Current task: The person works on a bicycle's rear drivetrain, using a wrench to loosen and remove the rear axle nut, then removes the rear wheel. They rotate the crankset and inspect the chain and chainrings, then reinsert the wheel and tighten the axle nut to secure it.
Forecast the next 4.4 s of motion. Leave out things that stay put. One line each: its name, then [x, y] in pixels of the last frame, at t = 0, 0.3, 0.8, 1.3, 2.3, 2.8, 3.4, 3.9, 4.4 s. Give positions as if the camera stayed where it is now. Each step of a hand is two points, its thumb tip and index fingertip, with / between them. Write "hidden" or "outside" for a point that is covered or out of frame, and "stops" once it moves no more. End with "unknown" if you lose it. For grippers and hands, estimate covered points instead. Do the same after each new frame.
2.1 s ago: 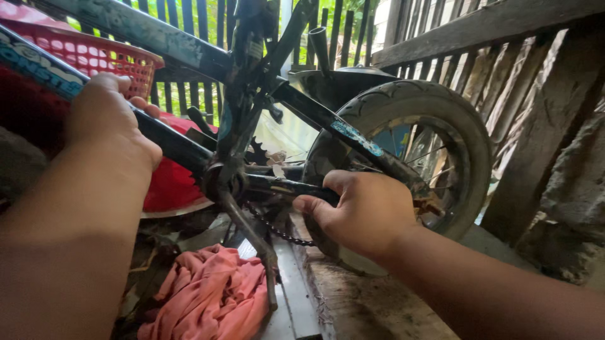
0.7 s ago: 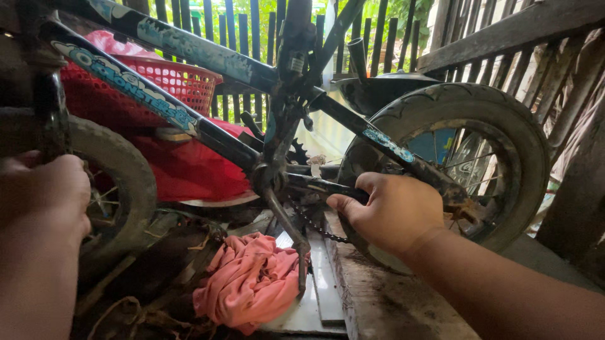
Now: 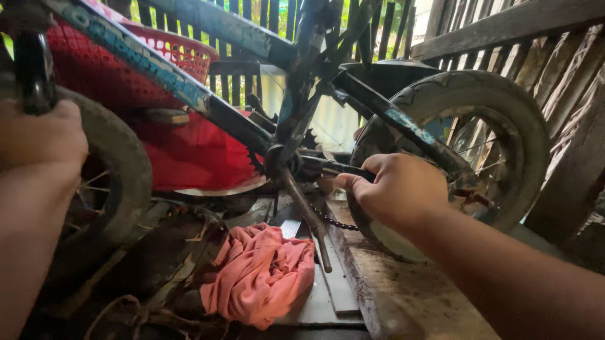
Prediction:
bicycle chain: [331, 221] [331, 221] [331, 221] [331, 221] [331, 221] [331, 221] [322, 219] [306, 206] [315, 132]
left hand: [27, 106]/[36, 114] [61, 100]/[62, 108] [75, 109]/[68, 109] [78, 165]/[36, 138] [214, 143]/[214, 140] [245, 150]/[251, 145] [245, 129]/[268, 148] [236, 133]/[262, 143] [240, 106]/[251, 112]

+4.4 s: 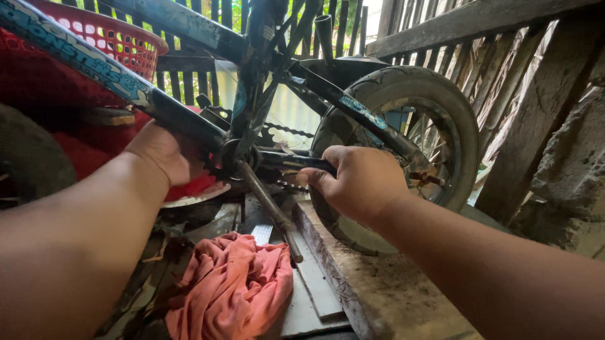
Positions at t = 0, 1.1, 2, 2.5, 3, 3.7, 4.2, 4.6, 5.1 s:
small black and blue bicycle: [246, 113] [248, 112] [249, 109] [251, 109] [250, 109] [248, 112] [246, 107] [245, 107] [257, 107]
left hand: [197, 105]/[209, 110] [208, 122]/[210, 121] [203, 141]/[219, 133] [209, 148]/[221, 131] [210, 177]/[219, 169] [219, 97]/[229, 92] [229, 113]/[231, 110] [221, 114]/[231, 109] [219, 109]/[232, 105]

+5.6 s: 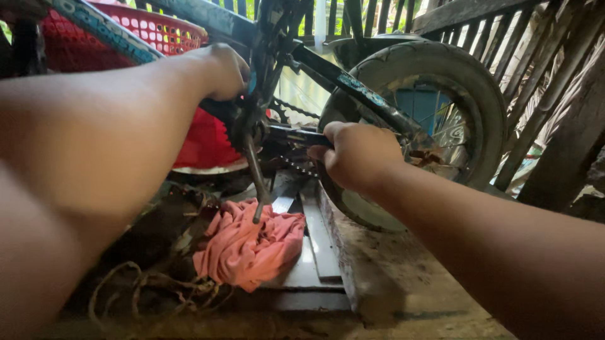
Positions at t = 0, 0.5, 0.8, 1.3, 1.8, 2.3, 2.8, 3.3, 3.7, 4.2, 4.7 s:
left hand: [249, 90]/[246, 85] [240, 86]/[247, 81] [241, 90]/[248, 84] [238, 95]/[250, 90] [239, 97]/[250, 99] [240, 98]/[246, 103] [243, 99]/[244, 102] [225, 91]/[232, 77] [200, 132]/[211, 140] [231, 122]/[246, 124] [217, 119]/[254, 123]
right hand: [315, 152]/[327, 150] [314, 154]/[329, 150] [317, 157]/[329, 152] [312, 159]/[332, 158] [309, 160]/[329, 159] [303, 162]/[334, 160] [305, 160]/[334, 163] [307, 158]/[333, 157] [313, 154]/[339, 156] [316, 157]/[340, 160] [315, 158]/[338, 161]

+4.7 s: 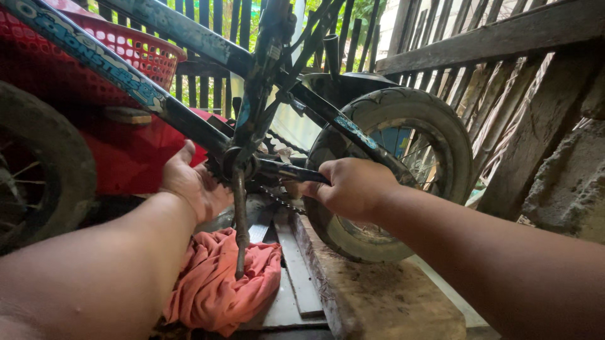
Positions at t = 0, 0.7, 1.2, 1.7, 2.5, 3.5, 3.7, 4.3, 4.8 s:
left hand: [189, 142]/[231, 148] [198, 151]/[213, 147] [205, 135]/[220, 134] [204, 132]/[213, 130] [198, 114]/[205, 118] [203, 140]/[210, 130] [199, 151]/[214, 140] [205, 161]/[213, 151] [204, 152]/[203, 147]

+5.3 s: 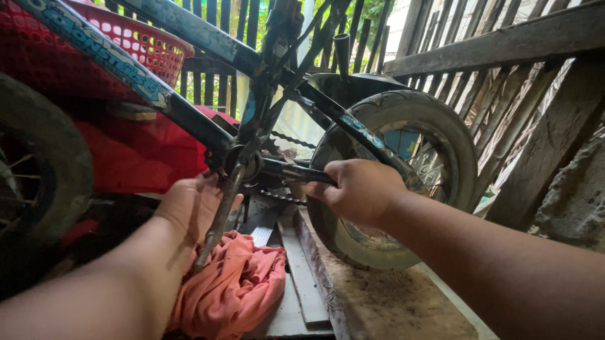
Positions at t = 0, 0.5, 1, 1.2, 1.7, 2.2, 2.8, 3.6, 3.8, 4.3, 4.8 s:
small black and blue bicycle: [255, 118] [256, 116] [257, 118] [257, 120] [258, 116] [261, 117] [260, 113] [237, 114] [244, 119] [241, 126] [241, 127]
left hand: [214, 173]/[223, 165] [220, 175]/[219, 169] [187, 166]/[192, 166] [179, 148]/[182, 150] [182, 108]/[192, 112] [183, 99]/[188, 94] [182, 100]/[172, 98] [170, 97]/[172, 97] [173, 101]/[174, 99] [165, 103]/[171, 101] [102, 56]/[128, 72]
right hand: [308, 191]/[330, 195] [307, 191]/[330, 196] [310, 191]/[329, 192] [309, 192]/[328, 191] [308, 192]/[331, 194] [310, 194]/[334, 196] [320, 197]/[339, 190] [382, 134]/[377, 130] [356, 112]/[354, 104] [276, 120]/[273, 98] [280, 114]/[273, 99]

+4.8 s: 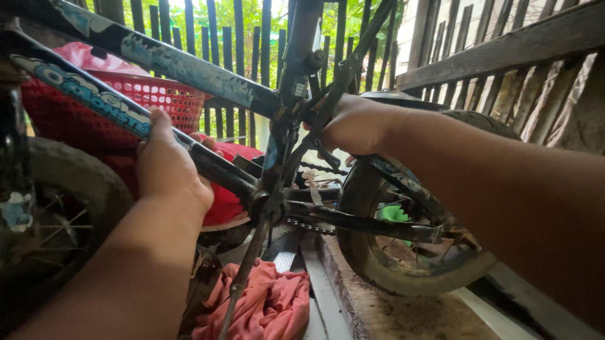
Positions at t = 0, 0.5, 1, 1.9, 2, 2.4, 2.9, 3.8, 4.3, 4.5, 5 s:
small black and blue bicycle: [279, 159] [293, 159] [321, 149] [431, 121] [447, 120] [531, 111] outside [497, 134] [473, 135] [464, 137] [444, 131]
left hand: [152, 110]/[173, 121] [137, 104]/[175, 122] [168, 94]/[207, 111] [266, 26]/[286, 60] [281, 16]/[300, 53] [355, 9]/[363, 46] [436, 25]/[447, 56] [395, 56]/[409, 80] [381, 66]/[399, 90] [375, 64]/[395, 90] [363, 73]/[378, 93]
right hand: [316, 143]/[307, 129] [342, 142]/[322, 128] [379, 146]/[360, 126] [518, 112]/[468, 74] [544, 110]/[493, 72] outside/[597, 60] outside [552, 142]/[553, 128] [513, 148]/[512, 138] [505, 145]/[502, 133] [480, 142]/[486, 137]

